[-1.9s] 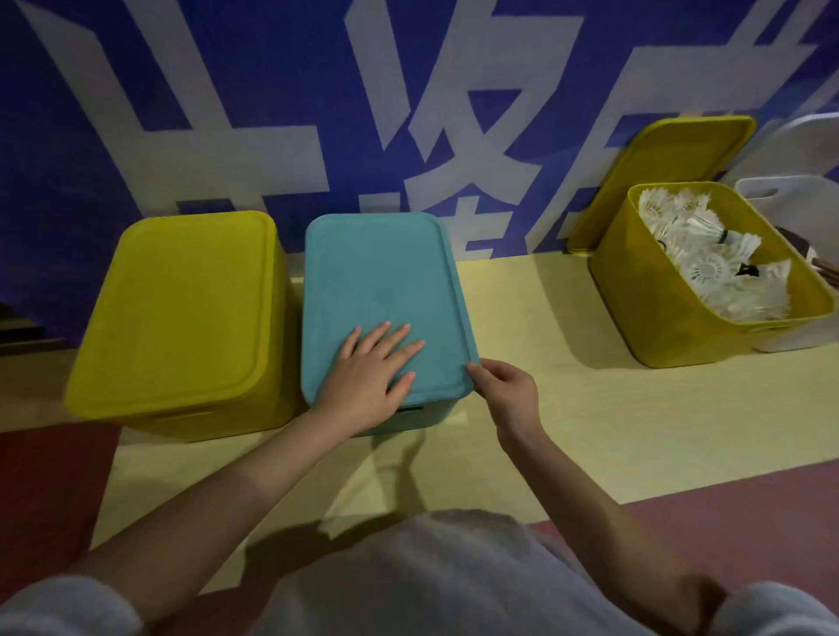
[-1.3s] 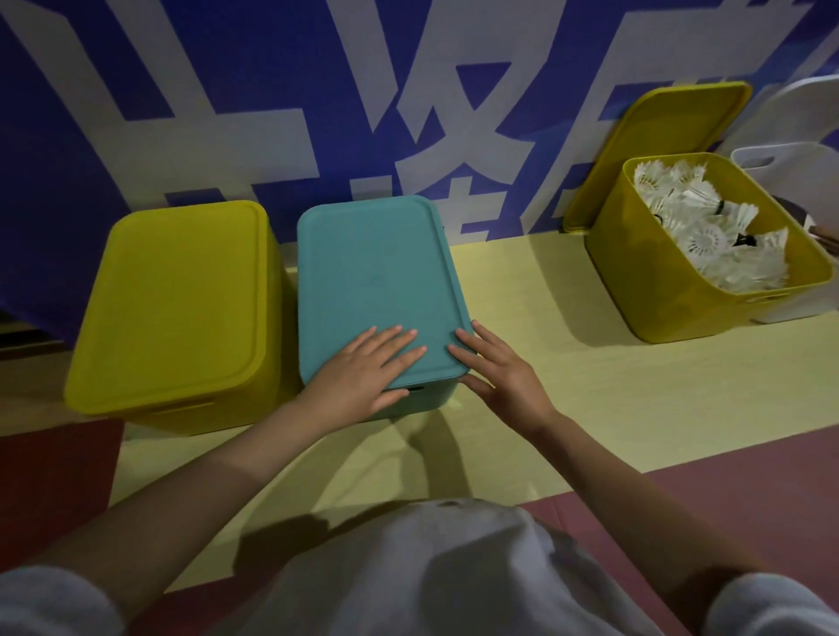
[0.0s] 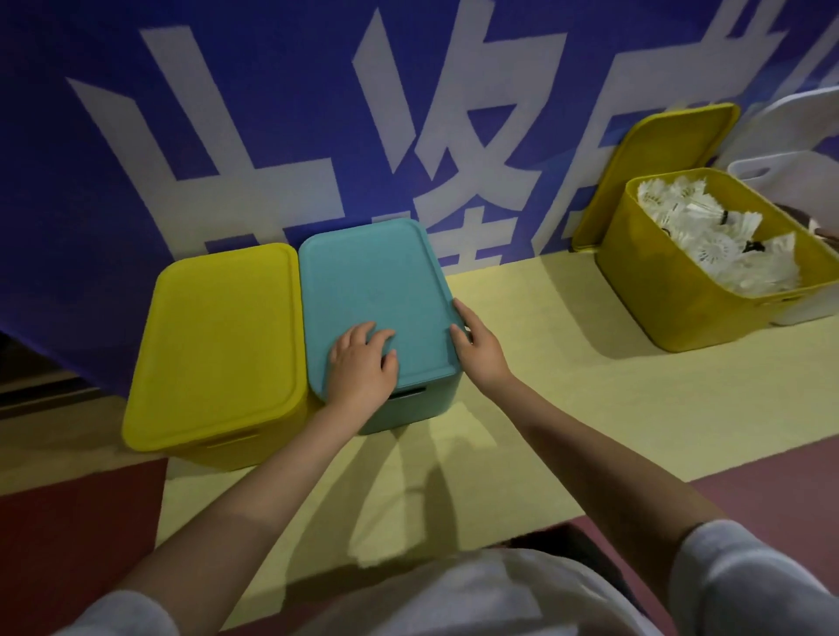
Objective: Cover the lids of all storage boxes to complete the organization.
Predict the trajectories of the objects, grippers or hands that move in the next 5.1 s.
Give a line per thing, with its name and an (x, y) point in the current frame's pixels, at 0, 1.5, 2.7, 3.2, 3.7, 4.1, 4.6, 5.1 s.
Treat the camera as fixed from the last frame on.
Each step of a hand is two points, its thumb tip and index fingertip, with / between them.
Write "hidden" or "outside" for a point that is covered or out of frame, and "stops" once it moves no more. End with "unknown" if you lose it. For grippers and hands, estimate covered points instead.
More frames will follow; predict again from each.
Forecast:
teal box lid: (376, 304) (367, 284) stops
teal storage box: (406, 404) (389, 339) stops
yellow box lid: (652, 157) (734, 117) (811, 214) (811, 213) (777, 216) (767, 219) (784, 221) (782, 223)
left hand: (390, 346)/(387, 326) (656, 123)/(659, 117) (714, 279)/(696, 241) (708, 258)/(679, 228) (677, 225)/(652, 206) (664, 224)/(641, 208) (681, 223)/(661, 205) (677, 229)/(655, 211)
right hand: (451, 319)/(456, 299) (733, 107)/(725, 112) (827, 264)/(827, 242) (828, 260)/(813, 240) (769, 226)/(763, 208) (754, 202)/(739, 190) (772, 211)/(763, 193) (768, 207)/(751, 194)

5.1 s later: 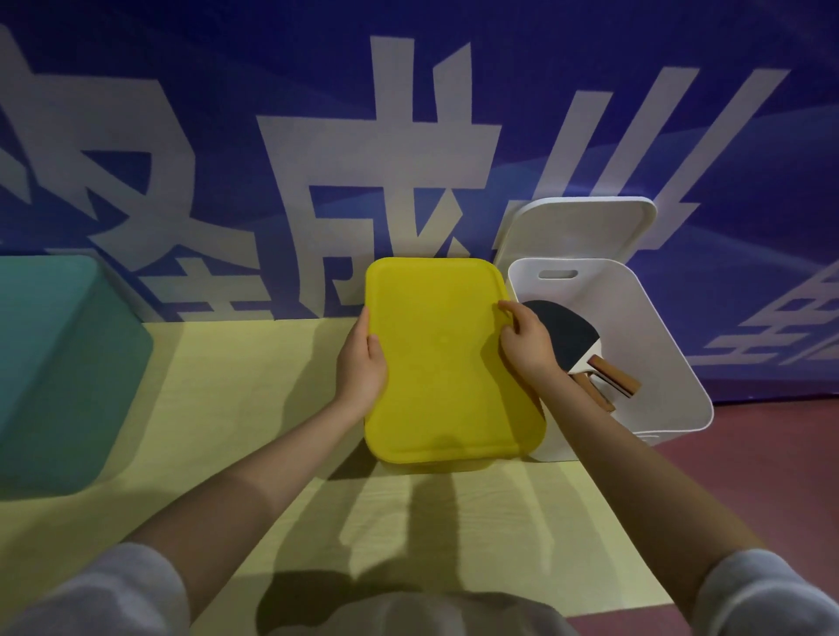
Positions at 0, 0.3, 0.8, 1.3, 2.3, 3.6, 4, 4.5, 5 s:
yellow box lid: (448, 357) (453, 348) (452, 349) (452, 345) (432, 354) (424, 367) (424, 383) (429, 390) (423, 359)
yellow box of shuttlecocks: (446, 466) (446, 466) (446, 466) (446, 466) hidden (436, 478) (435, 499) (441, 507) (423, 472)
left hand: (372, 332)/(363, 303) (378, 325)/(370, 298) (379, 325)/(374, 295) (381, 325)/(375, 296) (365, 268)/(365, 257) (360, 345)/(347, 322) (365, 398)/(346, 369) (420, 468)/(397, 410) (371, 373)/(354, 335)
right hand: (507, 324)/(501, 302) (512, 317)/(501, 299) (510, 314)/(508, 290) (508, 307)/(497, 295) (483, 274)/(481, 254) (474, 350)/(479, 319) (478, 386)/(487, 349) (489, 488)/(493, 419) (473, 437)/(472, 383)

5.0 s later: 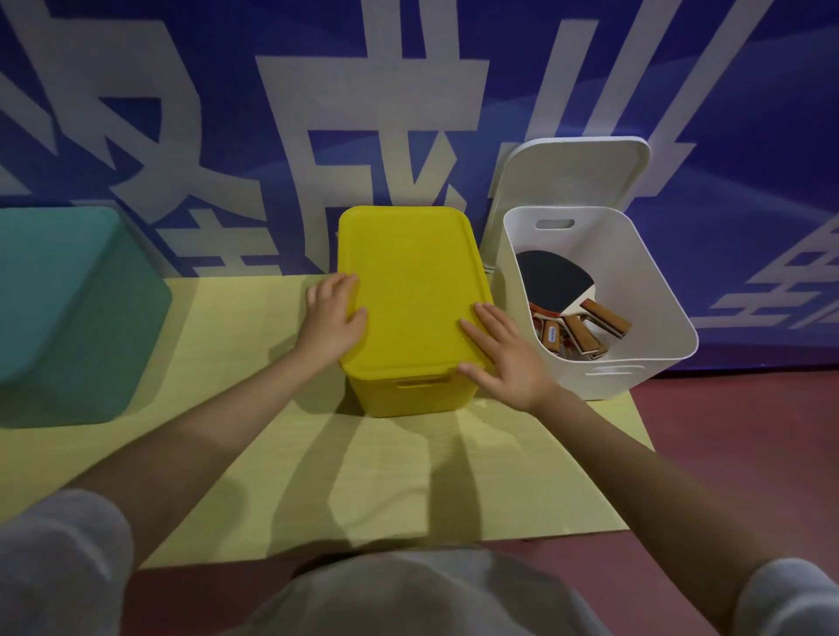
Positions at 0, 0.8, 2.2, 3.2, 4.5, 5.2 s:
yellow box lid: (414, 288) (406, 284) (397, 283) stops
yellow box of shuttlecocks: (414, 392) (409, 387) (430, 382) stops
white box lid: (570, 174) (570, 174) (566, 174) (613, 187) (590, 285) (571, 302)
left hand: (367, 306)/(352, 273) (365, 257)/(352, 234) (520, 177)/(496, 147) (562, 149)/(572, 159) (539, 325)/(526, 294) (529, 233)/(507, 215)
right hand: (459, 358)/(462, 315) (452, 306)/(467, 275) (618, 164)/(641, 122) (715, 147)/(711, 171) (669, 325)/(675, 304) (629, 239)/(630, 220)

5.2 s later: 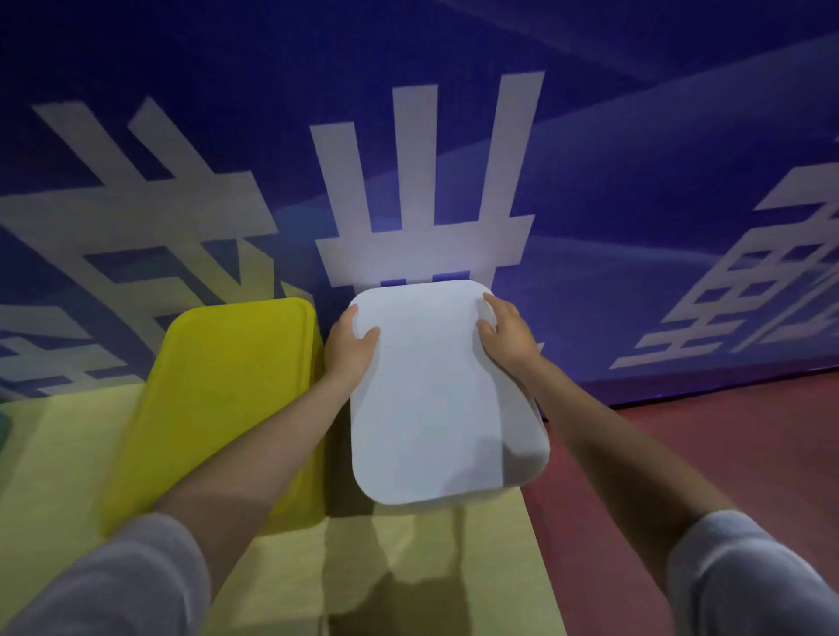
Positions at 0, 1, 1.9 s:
left hand: (373, 324)/(353, 304) (380, 312)/(385, 303) (378, 384)/(372, 365)
right hand: (484, 320)/(488, 295) (483, 295)/(483, 288) (501, 372)/(507, 346)

